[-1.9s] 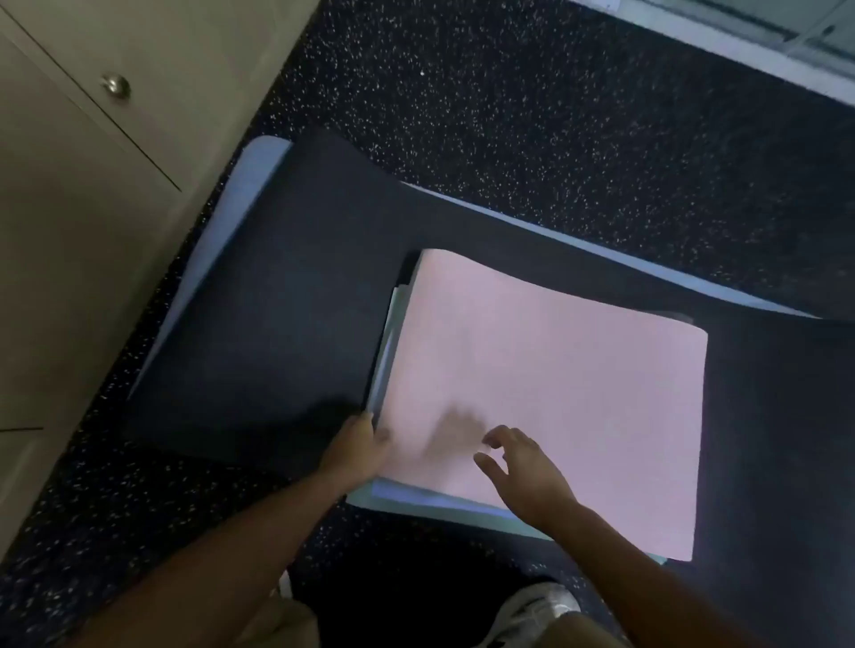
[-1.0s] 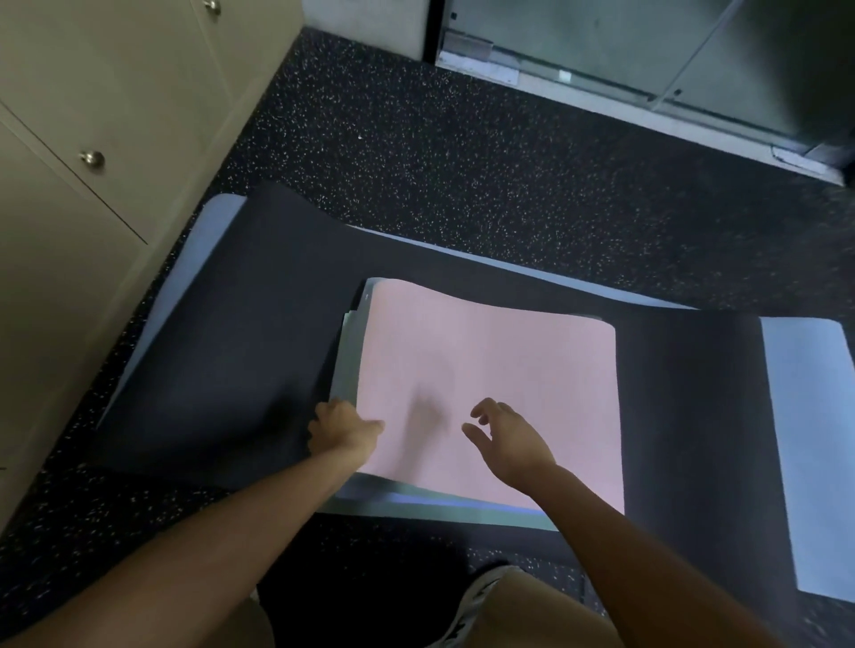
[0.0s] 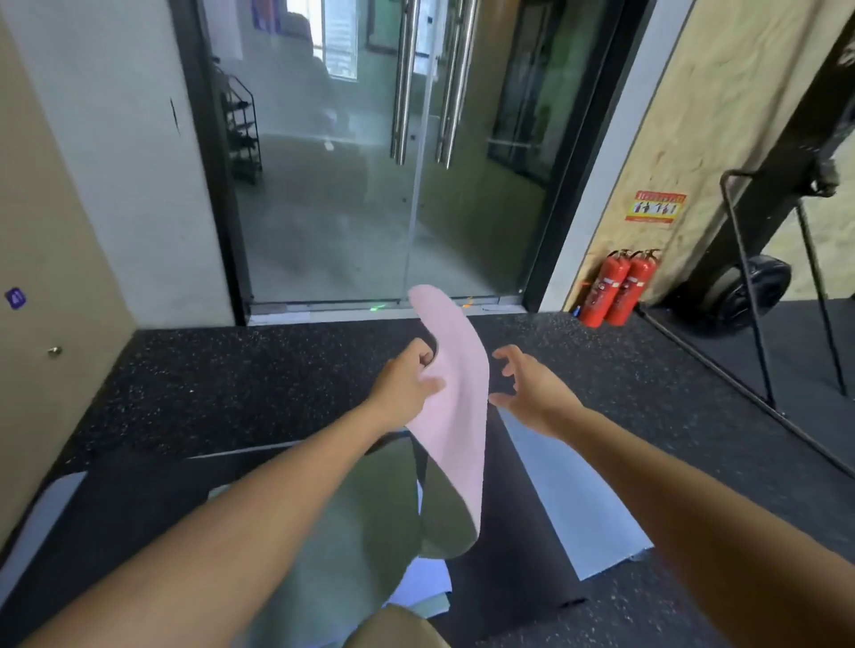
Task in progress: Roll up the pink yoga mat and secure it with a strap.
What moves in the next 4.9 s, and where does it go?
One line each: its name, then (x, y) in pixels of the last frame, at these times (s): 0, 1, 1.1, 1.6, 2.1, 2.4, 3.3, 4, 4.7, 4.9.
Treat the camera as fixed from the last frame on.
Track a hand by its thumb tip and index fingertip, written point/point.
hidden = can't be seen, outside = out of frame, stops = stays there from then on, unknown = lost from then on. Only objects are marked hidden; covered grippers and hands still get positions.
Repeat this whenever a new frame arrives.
pink yoga mat with teal underside: (454, 414) (438, 321) (414, 341) outside outside outside outside outside outside outside
left hand: (436, 383)/(422, 372) (360, 187)/(350, 121) (264, 204)/(232, 129) unknown
right hand: (492, 395)/(496, 357) (529, 225)/(520, 134) (479, 251)/(494, 182) outside outside outside outside outside outside outside

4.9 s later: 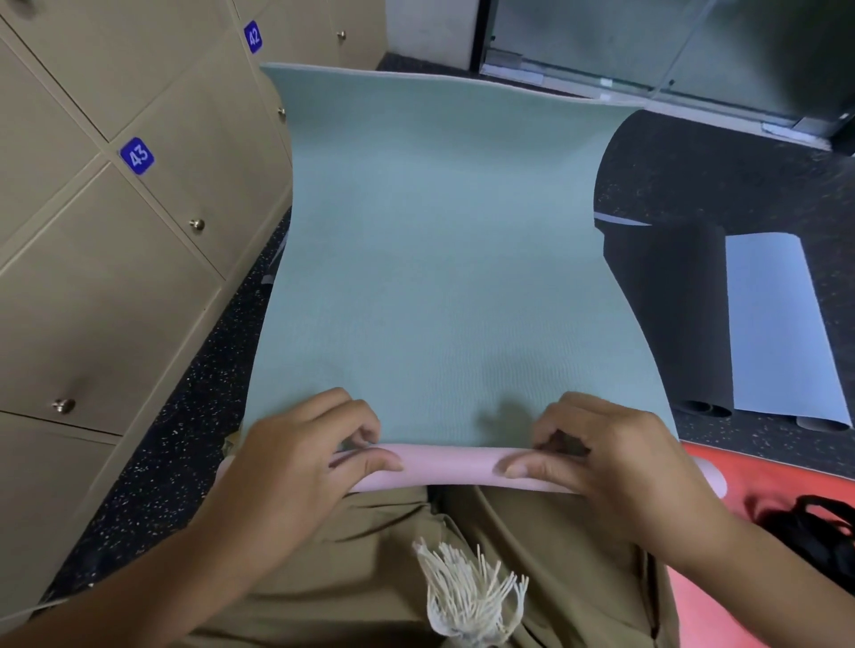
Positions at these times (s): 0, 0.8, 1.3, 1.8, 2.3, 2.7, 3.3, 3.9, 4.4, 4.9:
pink yoga mat with teal underside: (452, 294) (445, 286) (449, 279) (442, 270) (441, 267) (451, 258) (449, 252) (448, 241) (451, 243) (445, 234)
left hand: (404, 465)/(369, 450) (412, 462)/(370, 433) (407, 403)/(373, 409) (410, 396)/(377, 381) (406, 375)/(381, 380) (413, 346)/(398, 337) (409, 357)/(393, 330) (413, 315)/(405, 296) (417, 302)/(405, 285) (408, 280)/(413, 265)
right hand: (512, 465)/(542, 452) (505, 425)/(543, 429) (518, 438)/(541, 409) (517, 398)/(525, 390) (521, 384)/(536, 373) (518, 344)/(531, 357) (530, 315)/(545, 326) (519, 303)/(526, 319) (518, 290)/(530, 292) (513, 265)/(513, 279)

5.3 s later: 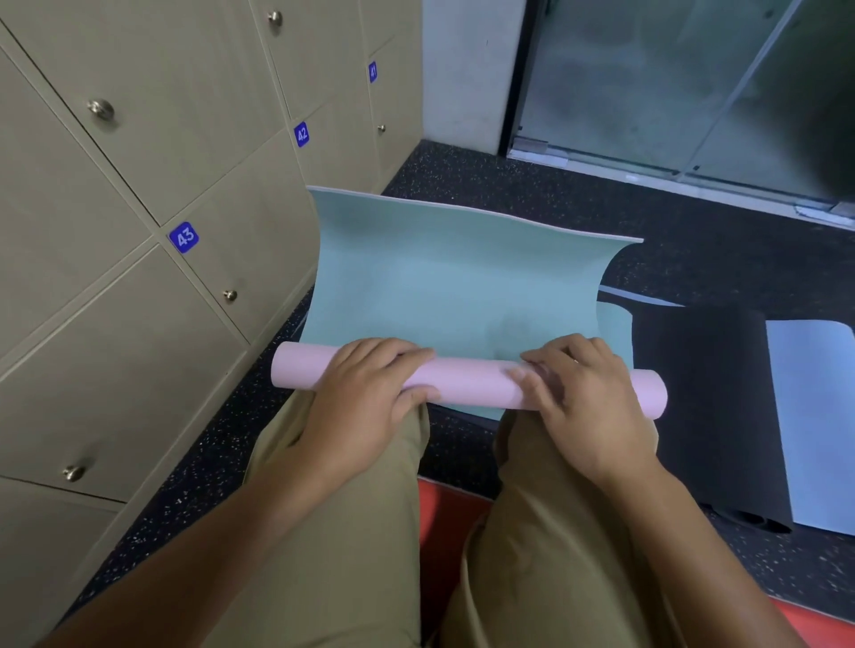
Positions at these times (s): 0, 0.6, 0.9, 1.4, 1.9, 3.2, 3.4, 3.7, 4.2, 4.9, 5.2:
pink yoga mat with teal underside: (461, 334) (460, 324) (466, 325) (472, 319) (483, 430) (459, 576) (461, 566) (461, 555) (464, 524) (468, 473) (471, 458)
left hand: (434, 384)/(426, 355) (432, 361)/(416, 330) (443, 358)/(419, 325) (440, 367)/(416, 316) (444, 488)/(390, 408) outside/(405, 548) (430, 635)/(417, 537) (431, 606)/(428, 514) (425, 560)/(422, 491) (434, 483)/(437, 440) (447, 501)/(437, 430)
right hand: (524, 366)/(526, 363) (513, 354)/(515, 346) (509, 341)/(521, 339) (513, 367)/(528, 318) (555, 504)/(591, 431) (522, 647)/(541, 558) (529, 619)/(554, 555) (539, 600)/(547, 543) (537, 521)/(538, 512) (539, 474)/(535, 452) (528, 440)/(525, 436)

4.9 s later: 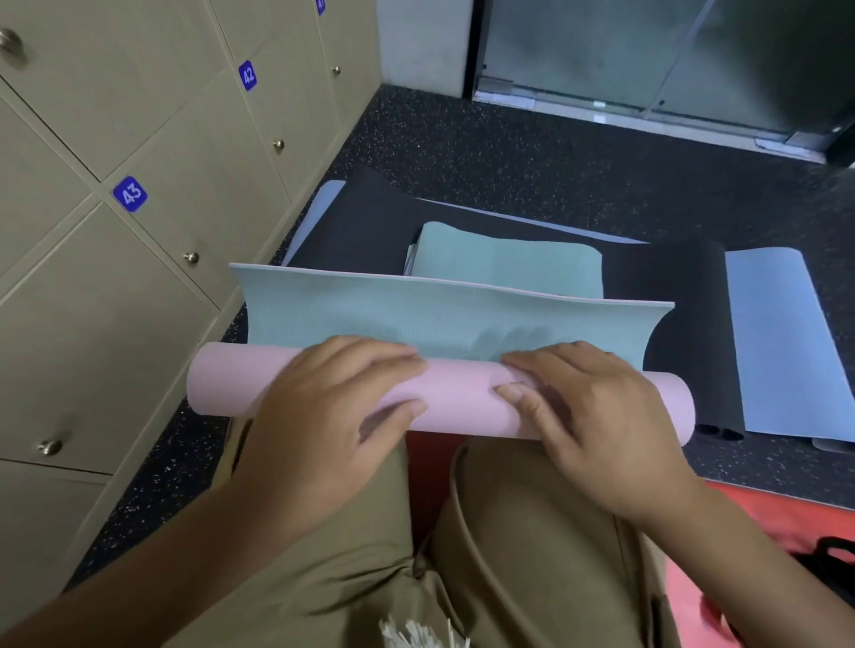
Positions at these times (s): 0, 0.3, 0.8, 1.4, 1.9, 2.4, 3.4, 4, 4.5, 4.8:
pink yoga mat with teal underside: (448, 387) (450, 375) (449, 357) (455, 327) (450, 295) (455, 284) (571, 168) (493, 365) (542, 355) (640, 313)
left hand: (415, 397)/(415, 360) (430, 416)/(415, 354) (433, 374)/(422, 325) (456, 355)/(430, 296) (459, 294)/(427, 266) (481, 330)/(446, 249) (559, 243)/(525, 170) (529, 419)/(500, 311) (592, 384)/(538, 308) (705, 356)/(626, 274)
right hand: (514, 379)/(510, 365) (503, 350)/(500, 353) (529, 358)/(533, 342) (530, 300)/(531, 309) (523, 302)/(532, 273) (526, 271)/(533, 260) (770, 78)/outside (559, 256)/(580, 111) (641, 266)/(677, 133) (836, 254)/outside

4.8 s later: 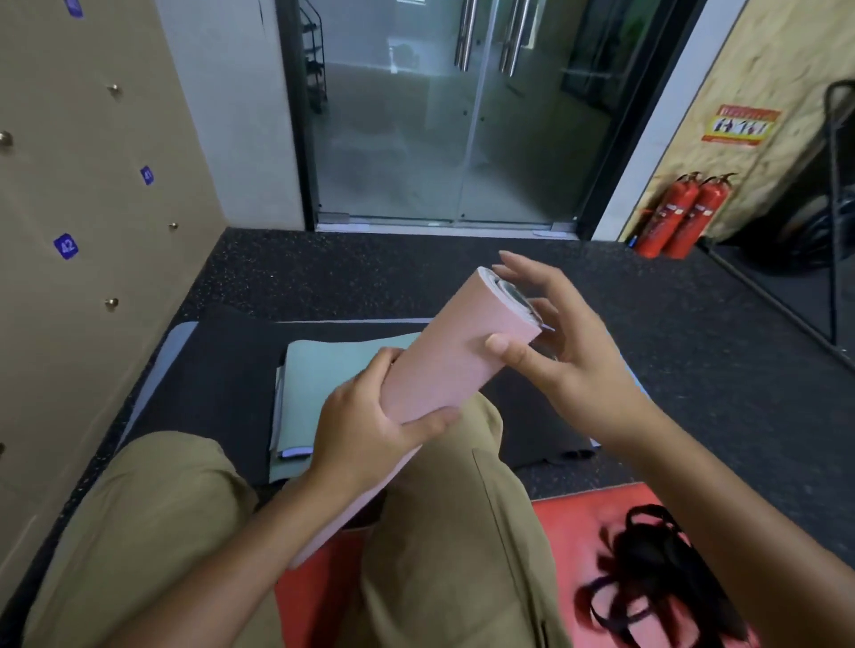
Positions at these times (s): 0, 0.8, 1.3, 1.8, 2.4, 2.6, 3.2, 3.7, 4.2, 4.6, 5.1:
pink yoga mat with teal underside: (417, 394) (414, 441) (426, 434) (421, 431) (423, 429) (419, 429) (408, 427) (404, 430) (395, 435) (404, 436) (340, 340)
black loop strap: hidden hidden hidden (732, 538) (661, 453) (627, 426) (608, 410) (573, 391) (549, 412) (550, 401) (421, 273)
left hand: (461, 412)/(416, 367) (545, 449)/(490, 407) (551, 449)/(496, 406) (540, 442)/(485, 405) (542, 443)/(490, 404) (538, 443)/(487, 402) (528, 445)/(479, 406) (529, 446)/(483, 405) (521, 443)/(471, 405) (522, 453)/(467, 404) (418, 345)/(379, 288)
right hand: (489, 338)/(500, 262) (642, 458)/(634, 441) (714, 562)/(712, 519) (721, 540)/(726, 547) (680, 458)/(661, 415) (620, 431)/(611, 399) (589, 390)/(579, 384) (548, 396)/(545, 373) (527, 414)/(538, 354) (515, 406)/(558, 343) (427, 282)/(464, 186)

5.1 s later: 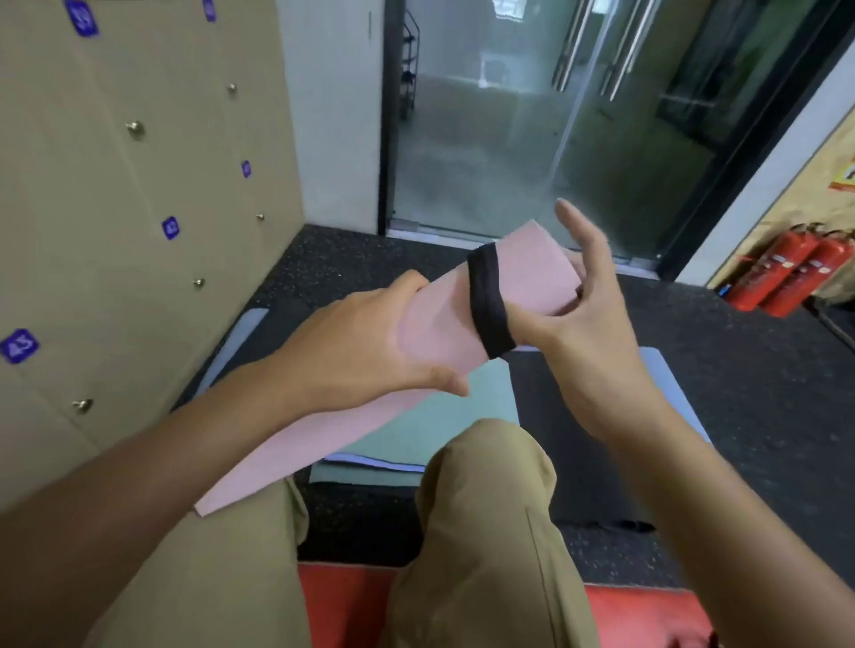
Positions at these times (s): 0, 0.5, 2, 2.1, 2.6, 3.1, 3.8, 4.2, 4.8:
pink yoga mat with teal underside: (387, 367) (309, 334) (15, 413) outside outside outside outside outside outside
black loop strap: (488, 301) (362, 218) (163, 257) (120, 323) outside outside outside outside outside
left hand: (478, 390)/(435, 309) (362, 185)/(356, 162) (128, 267)/(96, 240) (90, 345)/(55, 313) outside outside outside outside (122, 417)/(113, 415)
right hand: (494, 313)/(553, 205) (358, 219)/(397, 149) (152, 213)/(194, 197) (104, 291)/(141, 255) outside outside/(12, 546) outside/(2, 544) (21, 477)/(29, 471) (237, 378)/(244, 374)

